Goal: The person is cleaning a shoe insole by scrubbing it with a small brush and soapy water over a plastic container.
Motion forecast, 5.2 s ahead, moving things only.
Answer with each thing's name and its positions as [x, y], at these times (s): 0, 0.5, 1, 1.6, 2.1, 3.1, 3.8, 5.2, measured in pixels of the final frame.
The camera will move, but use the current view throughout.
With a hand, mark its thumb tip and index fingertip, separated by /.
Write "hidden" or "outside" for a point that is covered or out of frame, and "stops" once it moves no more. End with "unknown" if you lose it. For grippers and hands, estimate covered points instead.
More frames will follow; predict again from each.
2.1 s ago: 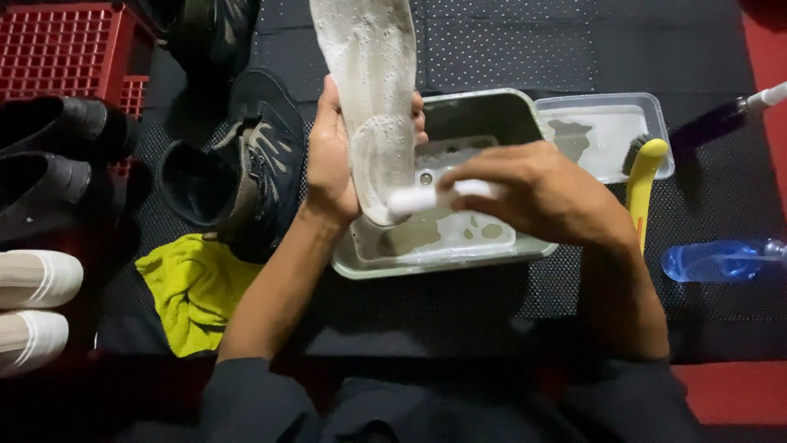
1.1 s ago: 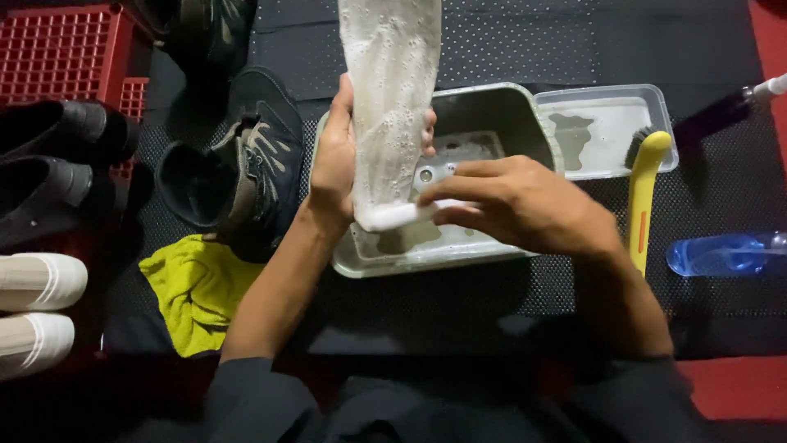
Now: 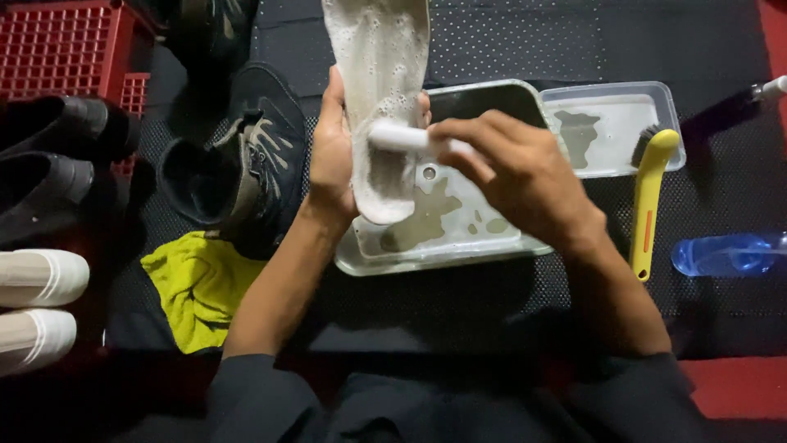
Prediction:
beige shoe insole: [381, 89] [376, 87] [374, 87] [381, 88] [381, 89] [458, 113] [492, 83] [491, 96]
small white brush: [430, 143] [438, 137] [446, 121] [628, 174] [591, 200] [602, 156] [595, 157] [594, 149]
left hand: [335, 68]/[419, 76] [332, 66]/[403, 61] [327, 66]/[410, 73] [334, 68]/[422, 86] [339, 68]/[423, 80] [420, 104]/[467, 109] [454, 2]/[540, 65] [449, 51]/[525, 92]
right hand: [442, 163]/[436, 132] [452, 154]/[444, 127] [456, 134]/[454, 113] [619, 190]/[640, 164] [575, 220]/[601, 208] [599, 188]/[610, 156] [624, 182]/[609, 161] [624, 172]/[606, 152]

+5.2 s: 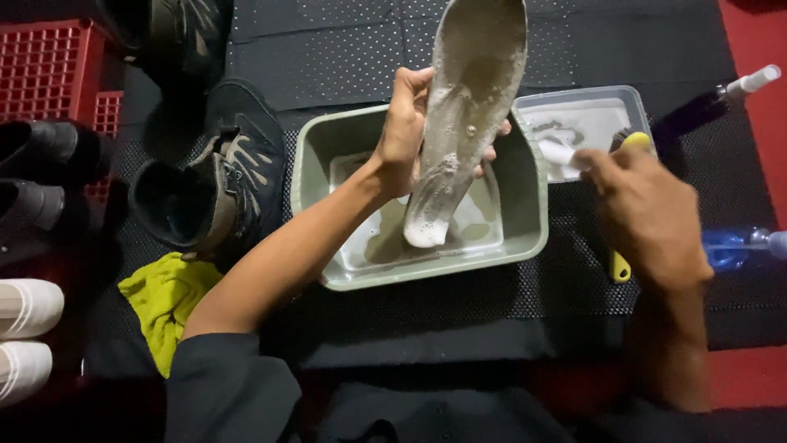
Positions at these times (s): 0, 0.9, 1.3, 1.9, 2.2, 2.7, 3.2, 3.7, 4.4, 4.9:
beige shoe insole: [466, 111] [463, 83] [449, 93] [452, 89] [466, 87] [478, 93] [465, 106] [471, 113] [476, 112] [456, 89]
small white brush: [571, 158] [494, 108] [473, 151] [572, 154] [601, 89] [585, 60] [604, 123] [611, 108] [497, 99] [602, 127]
left hand: [423, 68]/[499, 105] [409, 55]/[484, 85] [401, 50]/[479, 72] [389, 50]/[460, 60] [419, 55]/[496, 84] [422, 65]/[503, 97] [423, 58]/[501, 85] [433, 68]/[510, 99] [429, 60]/[482, 82] [404, 54]/[500, 89]
right hand: [600, 180]/[582, 160] [525, 127]/[511, 98] [504, 172]/[483, 143] [588, 166]/[580, 152] [626, 100]/[621, 79] [603, 83]/[599, 58] [617, 141]/[616, 115] [621, 115]/[622, 93] [526, 121]/[505, 87] [614, 148]/[617, 125]

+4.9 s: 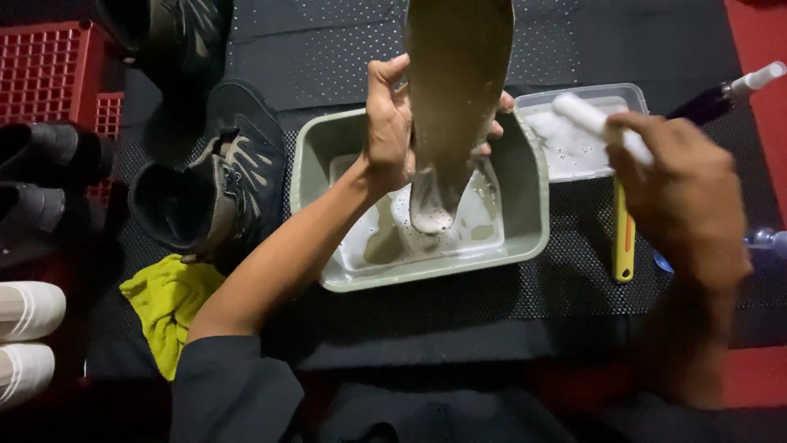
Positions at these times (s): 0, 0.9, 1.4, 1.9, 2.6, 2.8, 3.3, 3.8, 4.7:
beige shoe insole: [454, 89] [478, 85] [442, 83] [473, 107] [483, 99] [464, 86] [471, 106] [482, 114] [480, 109]
small white brush: [603, 126] [502, 115] [568, 154] [592, 136] [597, 57] [539, 147] [580, 156] [556, 101] [589, 148]
left hand: [400, 54]/[499, 89] [423, 51]/[489, 53] [386, 51]/[488, 77] [436, 56]/[511, 91] [440, 60]/[522, 111] [419, 44]/[507, 89] [425, 66]/[507, 92] [442, 72]/[521, 107] [438, 62]/[518, 102]
right hand: [615, 147]/[618, 123] [523, 131]/[521, 110] [581, 170]/[583, 150] [599, 153]/[602, 137] [613, 76]/[617, 49] [566, 160]/[553, 143] [587, 172]/[587, 160] [581, 113]/[573, 92] [596, 164]/[600, 149]

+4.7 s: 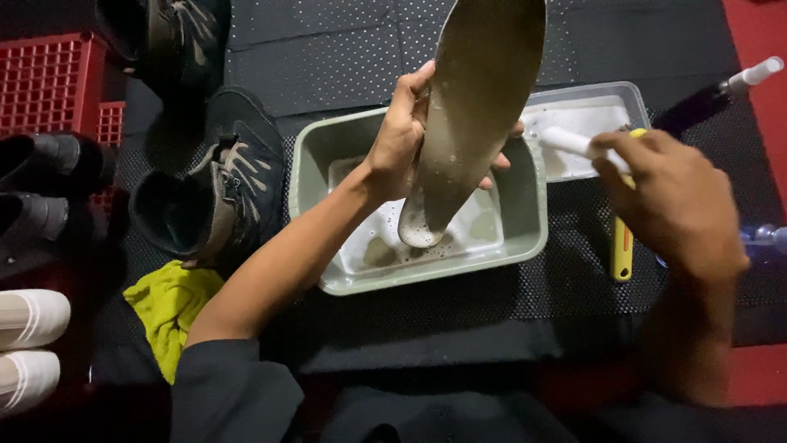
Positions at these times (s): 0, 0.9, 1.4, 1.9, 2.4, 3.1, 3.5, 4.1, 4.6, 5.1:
beige shoe insole: [475, 111] [486, 126] [476, 122] [475, 115] [481, 125] [480, 109] [471, 107] [460, 97] [477, 108] [466, 99]
small white brush: [587, 148] [593, 38] [540, 73] [619, 90] [622, 108] [533, 146] [586, 152] [595, 69] [546, 65] [485, 105]
left hand: [432, 66]/[513, 103] [448, 85]/[519, 124] [440, 76]/[516, 120] [433, 74]/[500, 102] [455, 80]/[516, 120] [437, 73]/[499, 115] [424, 60]/[510, 100] [411, 50]/[507, 94] [433, 71]/[518, 126] [412, 62]/[478, 98]
right hand: [594, 163]/[598, 149] [613, 49]/[615, 30] [554, 95]/[564, 79] [631, 105]/[639, 81] [635, 117]/[638, 105] [560, 160]/[545, 144] [596, 168]/[598, 157] [609, 83]/[614, 63] [571, 81]/[570, 54] [515, 126]/[502, 99]

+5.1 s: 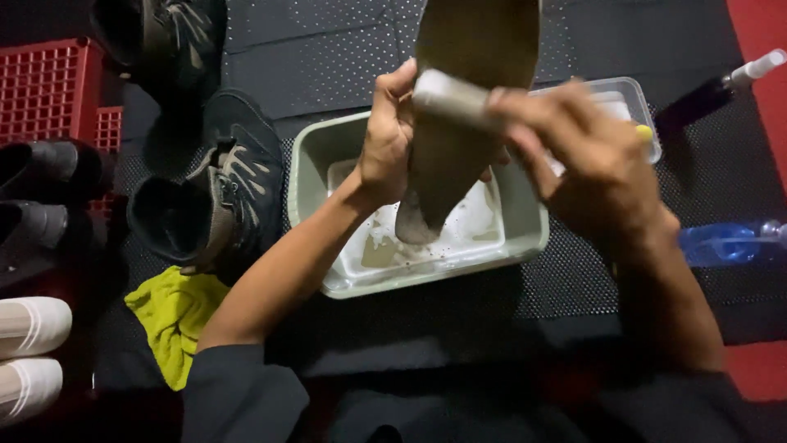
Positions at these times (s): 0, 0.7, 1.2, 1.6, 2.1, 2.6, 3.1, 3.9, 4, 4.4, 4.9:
beige shoe insole: [462, 101] [441, 93] [424, 75] [408, 70] [410, 71] [457, 89] [471, 99] [464, 105] [467, 108] [473, 115] [450, 87]
small white brush: [482, 106] [575, 142] [453, 177] [455, 170] [590, 138] [628, 103] [580, 35] [590, 142] [619, 112] [532, 61] [481, 175]
left hand: [407, 64]/[474, 99] [387, 37]/[486, 55] [356, 33]/[478, 71] [325, 34]/[472, 66] [326, 36]/[461, 49] [404, 47]/[499, 79] [427, 66]/[511, 104] [417, 70]/[498, 97] [421, 70]/[500, 95] [435, 77]/[512, 108] [397, 54]/[493, 85]
right hand: [513, 127]/[498, 101] [579, 155]/[581, 143] [480, 193]/[463, 166] [484, 182]/[470, 159] [605, 156]/[603, 132] [645, 108]/[648, 90] [612, 62]/[611, 33] [594, 162]/[592, 143] [626, 116]/[634, 105] [567, 74]/[552, 56] [510, 192]/[488, 167]

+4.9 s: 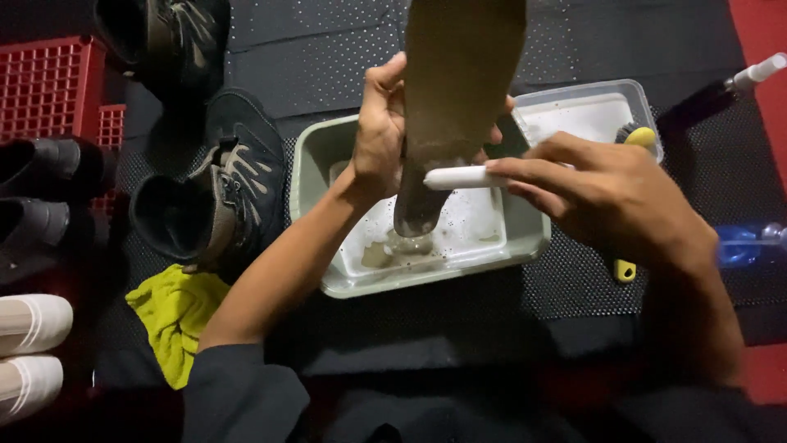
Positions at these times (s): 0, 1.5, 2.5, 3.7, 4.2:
beige shoe insole: [455, 89] [506, 108] [446, 85] [452, 81] [432, 81]
small white brush: [484, 177] [636, 59] [580, 156] [574, 152] [516, 144]
left hand: [402, 55]/[498, 87] [462, 110]/[513, 91] [391, 44]/[492, 67] [391, 44]/[502, 71] [367, 41]/[478, 70]
right hand: [513, 194]/[491, 169] [659, 73]/[669, 51] [592, 167]/[594, 162] [589, 168]/[586, 153] [548, 160]/[538, 137]

